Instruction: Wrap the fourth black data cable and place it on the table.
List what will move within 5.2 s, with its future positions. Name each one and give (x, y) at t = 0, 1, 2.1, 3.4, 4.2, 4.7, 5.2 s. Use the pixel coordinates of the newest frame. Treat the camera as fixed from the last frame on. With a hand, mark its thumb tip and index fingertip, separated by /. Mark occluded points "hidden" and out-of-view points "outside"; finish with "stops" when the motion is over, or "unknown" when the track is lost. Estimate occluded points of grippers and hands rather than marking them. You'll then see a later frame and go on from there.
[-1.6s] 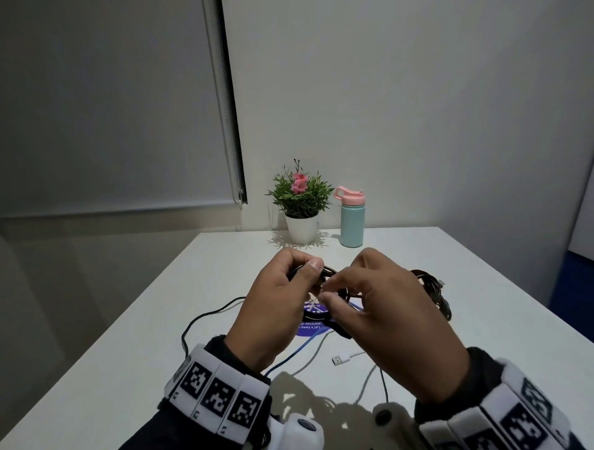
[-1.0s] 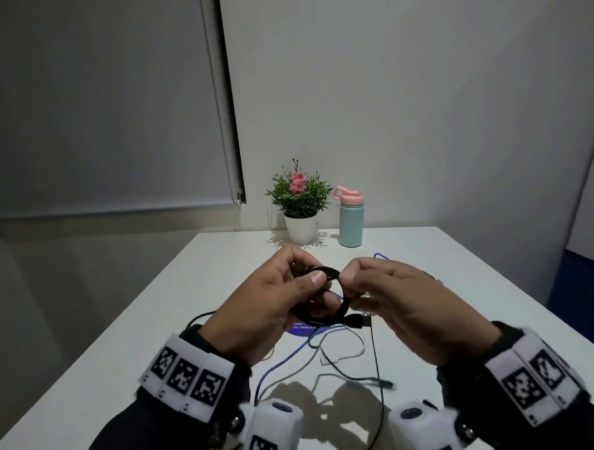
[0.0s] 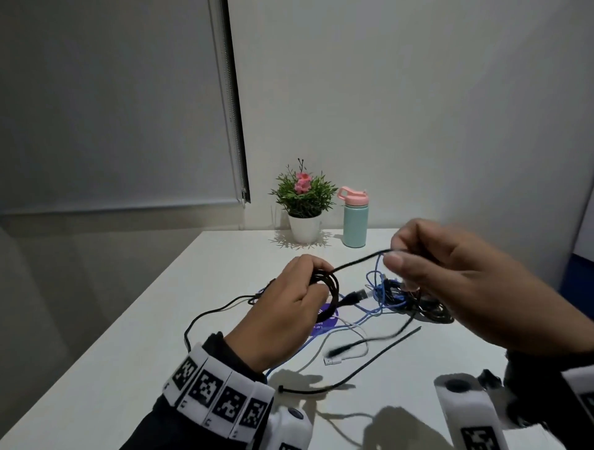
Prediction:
black USB data cable: (327, 292) (322, 288) (314, 283) (328, 289) (335, 283) (340, 298) (326, 287)
left hand: (320, 280)/(336, 274) (311, 272)/(320, 279) (316, 257)/(308, 269) (318, 267)/(323, 274) (331, 290)/(337, 291) (344, 305)/(335, 296) (332, 265)/(333, 279)
right hand: (386, 261)/(398, 270) (322, 316)/(317, 320) (363, 265)/(360, 279) (338, 287)/(331, 288) (358, 261)/(364, 285) (351, 280)/(354, 300) (344, 276)/(350, 278)

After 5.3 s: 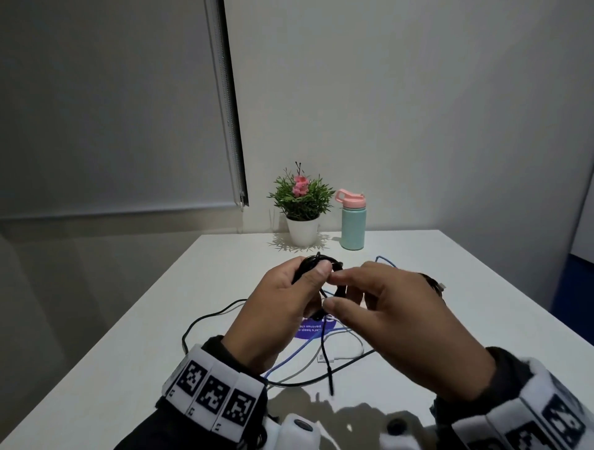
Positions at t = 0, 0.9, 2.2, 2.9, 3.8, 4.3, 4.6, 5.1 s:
black USB data cable: (320, 283) (321, 296) (318, 292) (328, 301) (319, 283) (317, 278) (322, 280) (325, 279)
left hand: (326, 263)/(334, 281) (303, 276)/(317, 287) (323, 264)/(331, 274) (335, 270)/(339, 280) (311, 251)/(322, 262) (314, 255)/(323, 256) (317, 257)/(330, 258) (304, 255)/(317, 235)
right hand: (325, 303)/(319, 284) (357, 265)/(360, 292) (323, 302)/(326, 299) (349, 261)/(352, 299) (345, 283)/(335, 285) (321, 301)/(316, 286) (336, 301)/(332, 288) (342, 289)/(341, 274)

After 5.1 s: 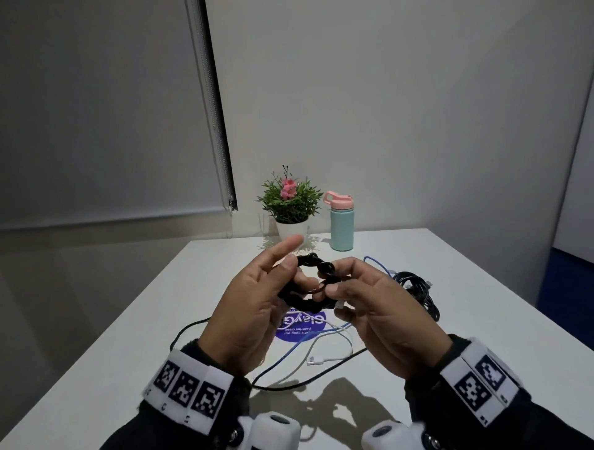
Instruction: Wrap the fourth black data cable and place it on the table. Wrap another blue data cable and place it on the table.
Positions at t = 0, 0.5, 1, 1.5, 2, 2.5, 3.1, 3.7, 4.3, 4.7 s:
black USB data cable: (311, 282) (318, 289) (373, 298) (429, 345) stops
blue data cable: (320, 334) (320, 334) (320, 334) (320, 334) (320, 324) (287, 279) (328, 324) (449, 384) (364, 345) (322, 278)
left hand: (289, 259)/(301, 238) (300, 269)/(319, 255) (280, 308)/(295, 304) (245, 346)/(261, 341) (235, 341)/(255, 341) (221, 336)/(249, 334) (185, 289)/(193, 297) (298, 346)/(299, 350) (273, 235)/(278, 260) (215, 203)/(219, 203)
right hand: (326, 291)/(325, 276) (327, 296)/(327, 275) (387, 293)/(368, 278) (418, 295)/(417, 290) (352, 295)/(375, 275) (368, 221)/(367, 231) (403, 312)/(384, 317) (555, 267)/(526, 264) (425, 319)/(450, 312) (434, 276)/(435, 283)

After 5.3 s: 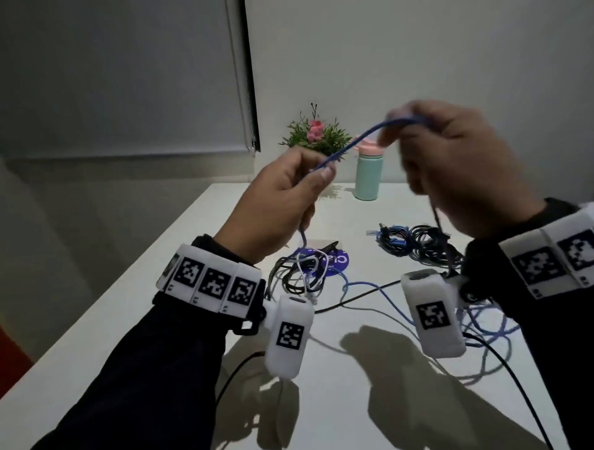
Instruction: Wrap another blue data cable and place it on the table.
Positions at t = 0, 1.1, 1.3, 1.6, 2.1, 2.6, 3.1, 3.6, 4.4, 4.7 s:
blue data cable: (355, 143) (353, 176) (306, 212) (341, 185) (312, 192) (364, 192) (314, 202) (360, 187) (308, 133) (322, 144)
left hand: (329, 171)/(330, 178) (361, 181)/(359, 215) (290, 132)/(328, 130) (321, 164)/(348, 180) (268, 124)/(309, 111) (362, 195)/(387, 232) (314, 171)/(331, 180) (330, 194)/(330, 224) (196, 132)/(199, 148) (255, 149)/(261, 156)
right hand: (389, 127)/(374, 150) (358, 178)/(358, 198) (316, 246)/(333, 260) (376, 177)/(376, 198) (325, 249)/(335, 260) (384, 169)/(379, 182) (337, 236)/(331, 230) (422, 158)/(419, 149) (442, 154)/(430, 180) (403, 179)/(414, 221)

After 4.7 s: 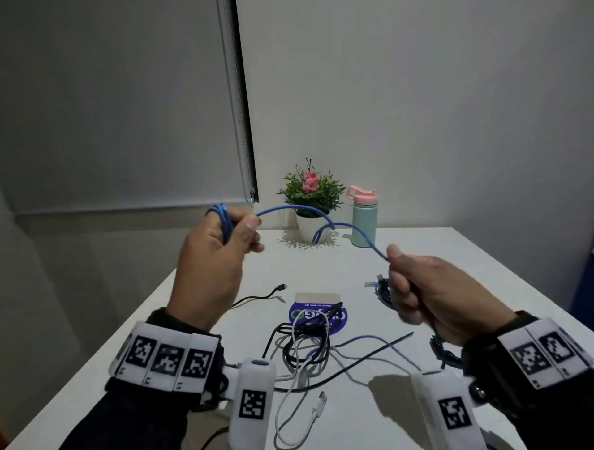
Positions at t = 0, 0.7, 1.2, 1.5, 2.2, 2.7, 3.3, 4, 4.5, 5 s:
blue data cable: (311, 213) (307, 236) (380, 298) (331, 259) (326, 262) (335, 248) (328, 266) (330, 259) (339, 252) (324, 229)
left hand: (248, 217)/(253, 225) (305, 241)/(298, 255) (385, 315)/(375, 359) (293, 212)/(332, 197) (325, 269)/(339, 245) (311, 267)/(319, 259) (308, 290)/(310, 288) (323, 265)/(324, 266) (298, 265)/(288, 278) (232, 236)/(218, 260)
right hand: (393, 243)/(407, 286) (363, 256)/(361, 215) (398, 229)/(386, 241) (343, 345)/(342, 351) (357, 270)/(347, 275) (388, 240)/(394, 258) (368, 250)/(356, 242) (370, 255)/(365, 250) (450, 219)/(448, 182) (486, 198)/(484, 207)

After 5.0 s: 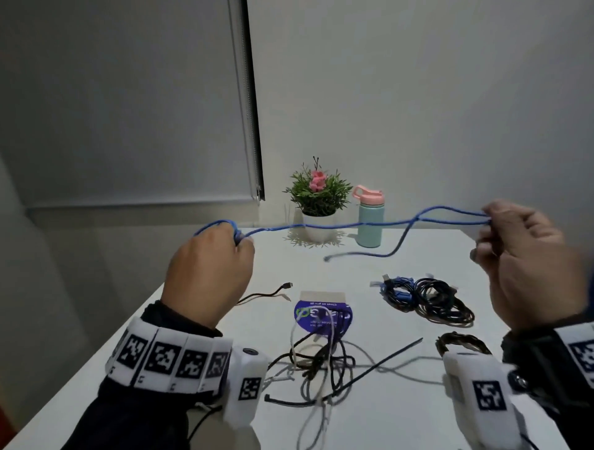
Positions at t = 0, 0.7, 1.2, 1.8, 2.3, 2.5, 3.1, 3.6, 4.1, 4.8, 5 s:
blue data cable: (334, 226) (331, 232) (327, 219) (329, 195) (338, 269) (348, 287) (308, 243) (275, 235) (327, 279) (346, 294) (357, 299)
left hand: (242, 232)/(228, 256) (236, 230)/(221, 255) (194, 218)/(194, 240) (215, 230)/(221, 242) (331, 249)/(329, 277) (343, 247)/(327, 277) (322, 245)/(336, 236) (244, 212)/(247, 224) (324, 264)/(312, 292) (341, 241)/(329, 306) (356, 250)/(352, 312)
right hand: (499, 199)/(497, 207) (466, 217)/(466, 230) (460, 226)/(459, 231) (454, 222)/(443, 232) (361, 283)/(351, 231) (363, 269)/(354, 258) (336, 319)/(338, 318) (388, 278)/(392, 287) (389, 262)/(396, 194) (347, 294)/(335, 276) (350, 279)/(332, 279)

